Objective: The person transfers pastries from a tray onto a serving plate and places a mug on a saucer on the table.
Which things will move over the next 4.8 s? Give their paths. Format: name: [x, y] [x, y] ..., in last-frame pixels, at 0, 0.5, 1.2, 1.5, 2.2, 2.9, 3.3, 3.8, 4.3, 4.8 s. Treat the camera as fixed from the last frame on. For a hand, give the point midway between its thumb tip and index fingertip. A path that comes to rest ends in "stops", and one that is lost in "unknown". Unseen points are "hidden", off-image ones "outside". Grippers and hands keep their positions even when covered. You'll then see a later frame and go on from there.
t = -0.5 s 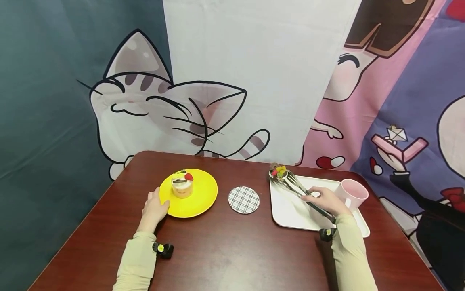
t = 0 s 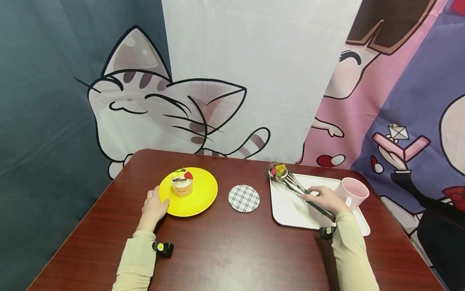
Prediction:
metal tongs: [301, 194] [304, 199] [307, 205] [308, 206] [303, 192] [299, 190] [299, 191] [295, 190] [273, 189] [243, 191]
chocolate fruit pastry in white cup: [278, 171] [281, 170] [280, 173] [280, 173] [280, 173] [281, 173] [281, 172] [277, 173] [252, 172] [223, 178]
right hand: [304, 196] [306, 202] [311, 204] [311, 209] [304, 194] [299, 190] [298, 193] [294, 193] [272, 194] [245, 195]

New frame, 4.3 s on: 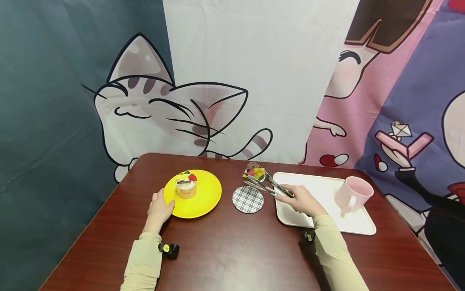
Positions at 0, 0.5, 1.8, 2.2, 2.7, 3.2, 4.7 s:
metal tongs: [277, 189] [247, 191] [256, 205] [309, 203] [327, 216] [331, 220] [331, 220]
chocolate fruit pastry in white cup: [255, 173] [227, 179] [203, 193] stops
pink mug: [355, 193] [355, 193] [355, 193] [355, 193] [355, 193] [355, 193] [327, 169]
right hand: [275, 194] [249, 196] [258, 210] [308, 208] [329, 223] unknown

